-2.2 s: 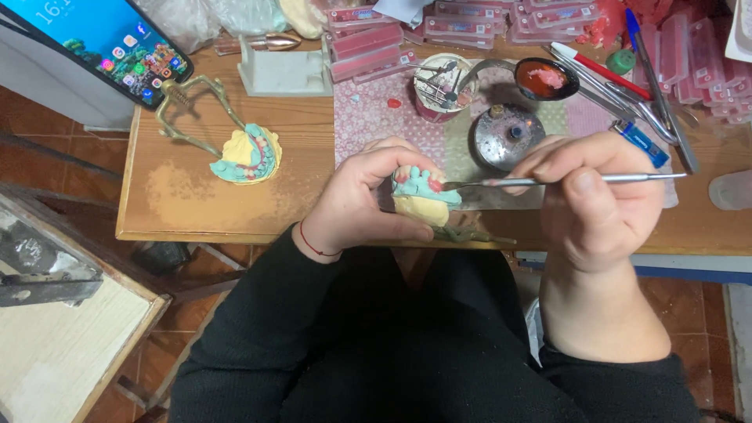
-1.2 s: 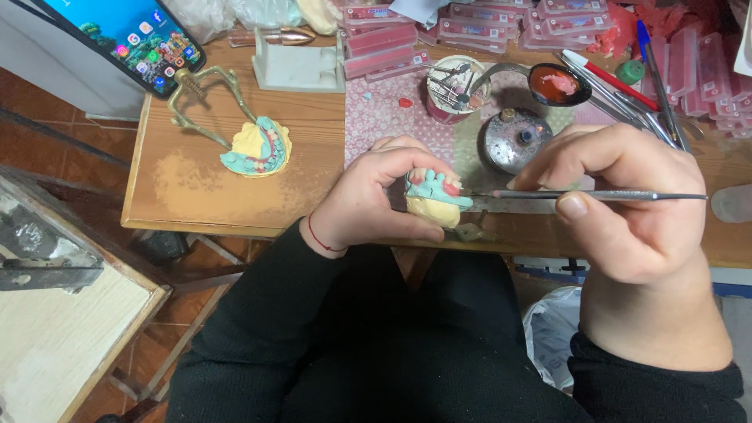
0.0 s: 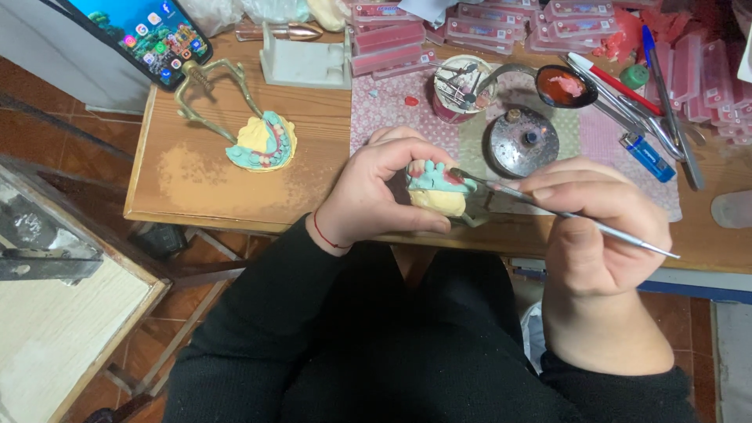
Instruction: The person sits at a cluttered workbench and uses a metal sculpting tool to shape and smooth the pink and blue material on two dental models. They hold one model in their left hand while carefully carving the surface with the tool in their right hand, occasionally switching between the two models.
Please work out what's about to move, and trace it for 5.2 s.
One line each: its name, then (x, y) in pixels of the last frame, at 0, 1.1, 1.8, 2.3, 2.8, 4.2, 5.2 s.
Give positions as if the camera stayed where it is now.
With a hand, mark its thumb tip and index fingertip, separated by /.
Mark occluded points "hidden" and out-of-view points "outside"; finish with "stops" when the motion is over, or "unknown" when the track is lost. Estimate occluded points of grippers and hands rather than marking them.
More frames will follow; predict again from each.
metal sculpting tool: (566, 214) (683, 129) (685, 137) (587, 163) stops
dental model with pink palate on brass cross-shaped mount: (438, 188) (443, 186) (441, 178) (377, 128) (357, 136) (361, 145) (355, 164)
left hand: (445, 228)/(448, 168) (447, 226)/(450, 168) (447, 216)/(444, 157) (400, 156)/(369, 104) (381, 157)/(347, 114) (365, 160)/(371, 136) (361, 195)/(322, 139)
right hand: (575, 221)/(556, 192) (715, 130)/(688, 128) (715, 147)/(689, 135) (596, 175)/(592, 170) (419, 248)/(443, 184) (644, 265)/(655, 274) (439, 182)/(450, 169)

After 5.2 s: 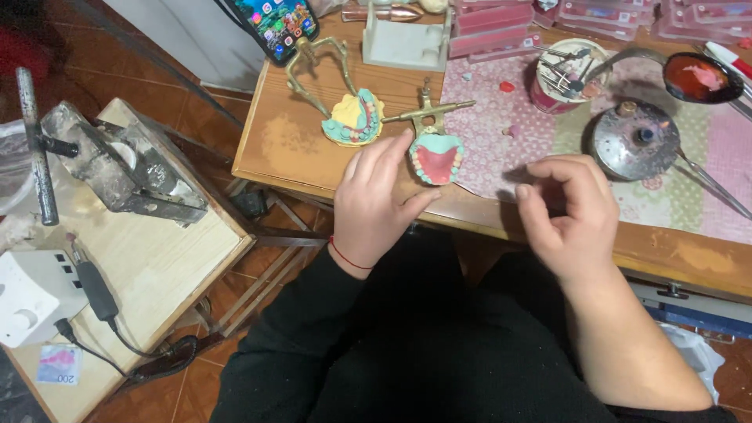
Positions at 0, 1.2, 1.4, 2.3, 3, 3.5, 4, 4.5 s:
dental model with pink palate on brass cross-shaped mount: (436, 159) (291, 161) (268, 164) (275, 151) (258, 160) stops
yellow and teal dental model on brass U-shaped frame: (354, 119) (354, 119) (354, 119) (354, 119) (405, 147) (476, 178) (463, 180) (463, 180)
left hand: (437, 191)/(407, 132) (323, 171)/(266, 134) (300, 182)/(245, 147) (310, 176)/(248, 133) (336, 203)/(277, 159) (440, 210)/(423, 160) (445, 212)/(426, 159) (447, 217)/(421, 155)
right hand: (521, 185)/(535, 173) (523, 187)/(537, 181) (522, 187)/(536, 183) (359, 165)/(375, 74) (408, 183)/(435, 74) (483, 212)/(500, 115) (540, 182)/(559, 152) (523, 184)/(535, 162)

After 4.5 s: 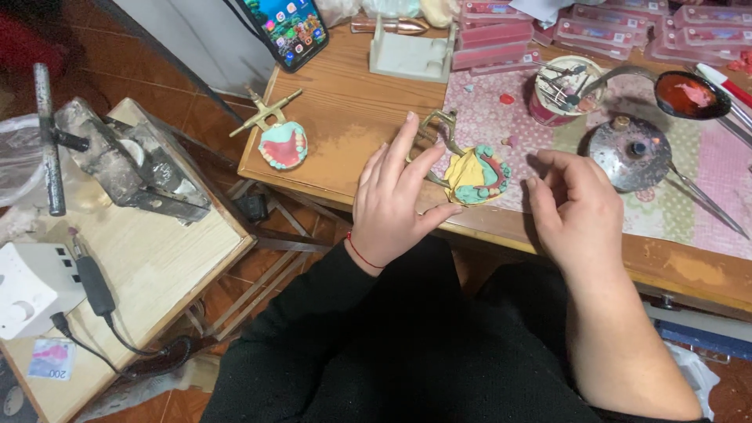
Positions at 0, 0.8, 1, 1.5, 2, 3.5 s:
left hand: (458, 209)/(437, 147) (458, 207)/(437, 148) (460, 205)/(438, 148) (458, 205)/(437, 148) (457, 205)/(437, 149) (467, 208)/(399, 112)
right hand: (531, 181)/(544, 159) (527, 181)/(538, 161) (526, 181)/(539, 161) (524, 182)/(534, 164) (522, 182)/(533, 164) (508, 190)/(520, 164)

